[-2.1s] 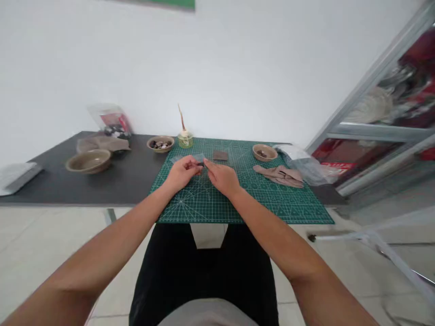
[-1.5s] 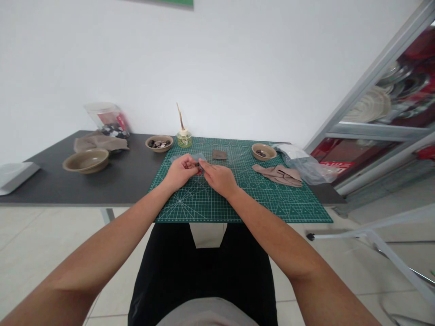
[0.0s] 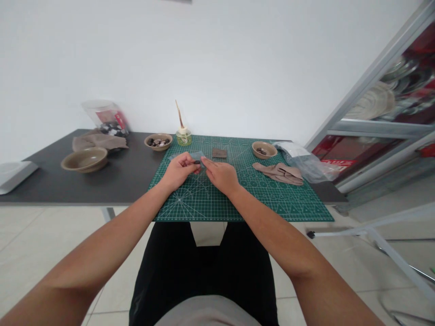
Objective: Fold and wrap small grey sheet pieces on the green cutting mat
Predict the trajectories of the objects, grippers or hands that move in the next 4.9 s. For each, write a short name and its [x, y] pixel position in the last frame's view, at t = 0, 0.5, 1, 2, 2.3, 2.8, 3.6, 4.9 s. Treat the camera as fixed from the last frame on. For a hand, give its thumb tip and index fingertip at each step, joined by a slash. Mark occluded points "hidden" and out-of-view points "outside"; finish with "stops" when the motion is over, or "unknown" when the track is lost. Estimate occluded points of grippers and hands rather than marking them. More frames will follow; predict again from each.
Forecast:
left hand: [200, 167]/[191, 166] [203, 167]/[200, 161] [205, 169]/[200, 165] stops
right hand: [207, 169]/[200, 158] [213, 162]/[207, 158] [204, 168]/[204, 163] [203, 168]/[205, 166] stops

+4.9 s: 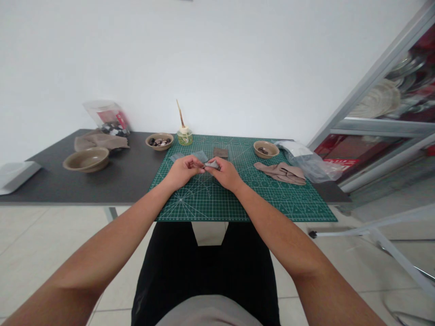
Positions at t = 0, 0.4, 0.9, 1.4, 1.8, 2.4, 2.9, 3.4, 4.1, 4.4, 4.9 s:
small grey sandpaper sheet: [212, 165] [212, 165] [212, 166] [212, 166] [212, 165] [212, 164] [213, 163] [209, 162] [203, 162] stops
right hand: [205, 168]/[207, 167] [207, 168]/[208, 168] [206, 169]/[207, 168] [206, 169]/[206, 167] [206, 169]/[207, 168] [207, 169]/[212, 169] [208, 165]/[211, 165] [208, 165]/[203, 162] [207, 170]/[200, 159] stops

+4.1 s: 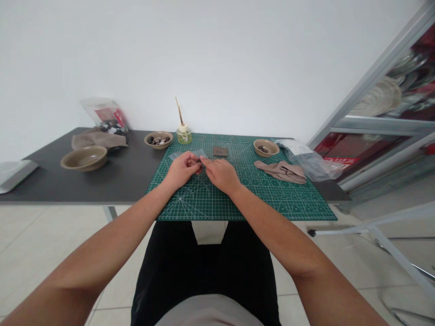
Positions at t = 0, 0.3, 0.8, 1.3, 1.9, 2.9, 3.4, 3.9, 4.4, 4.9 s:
small grey sandpaper sheet: [203, 160] [200, 159] [201, 159] [201, 159] [205, 160] [201, 159] [201, 159] [200, 159] [202, 160] [210, 165]
right hand: [207, 168]/[199, 158] [203, 170]/[194, 161] [204, 170]/[197, 160] [206, 169]/[197, 157] [208, 167]/[202, 157] [205, 170]/[197, 159] [205, 168]/[198, 158] [205, 169]/[197, 158] [207, 168]/[198, 157] [211, 161]/[213, 152]

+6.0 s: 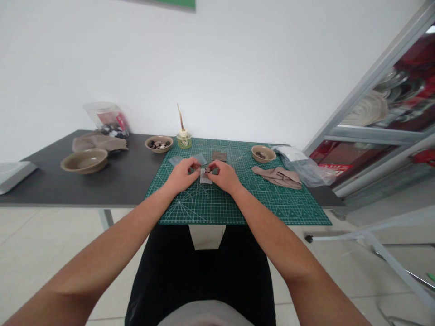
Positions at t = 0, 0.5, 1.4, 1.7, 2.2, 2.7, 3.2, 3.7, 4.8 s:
left hand: [200, 170]/[201, 169] [205, 179]/[204, 176] [205, 182]/[204, 175] stops

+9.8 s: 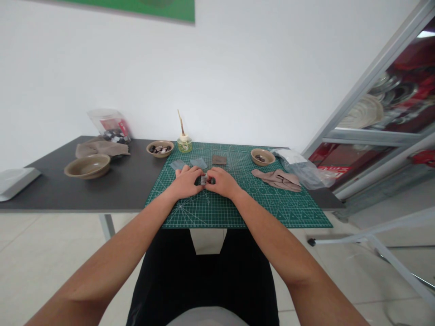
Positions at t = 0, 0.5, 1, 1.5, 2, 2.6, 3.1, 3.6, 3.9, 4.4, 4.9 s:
small grey sandpaper sheet: [204, 181] [206, 181] [206, 181] [206, 182] [207, 182] [205, 183] [205, 178] [207, 173] [207, 174] [209, 175] [232, 157]
small dark stone: [208, 179] [207, 178] [210, 175] [209, 176] [202, 177] [197, 174] [196, 172] [193, 169] stops
left hand: [204, 186]/[203, 179] [205, 186]/[203, 179] [205, 186]/[203, 179] [205, 186]/[204, 178] [202, 181]/[202, 179] [204, 178]/[202, 177] [203, 175]/[199, 172] [200, 172]/[196, 172] [199, 172]/[194, 172] [199, 171]/[194, 169] [199, 174]/[196, 172]
right hand: [205, 184]/[209, 184] [207, 179]/[208, 180] [208, 178]/[210, 180] [207, 178]/[209, 180] [204, 182]/[210, 171] [205, 187]/[212, 180] [206, 184]/[208, 181] [212, 177]/[211, 175] [213, 177]/[212, 176] [213, 177]/[214, 178] [235, 158]/[231, 154]

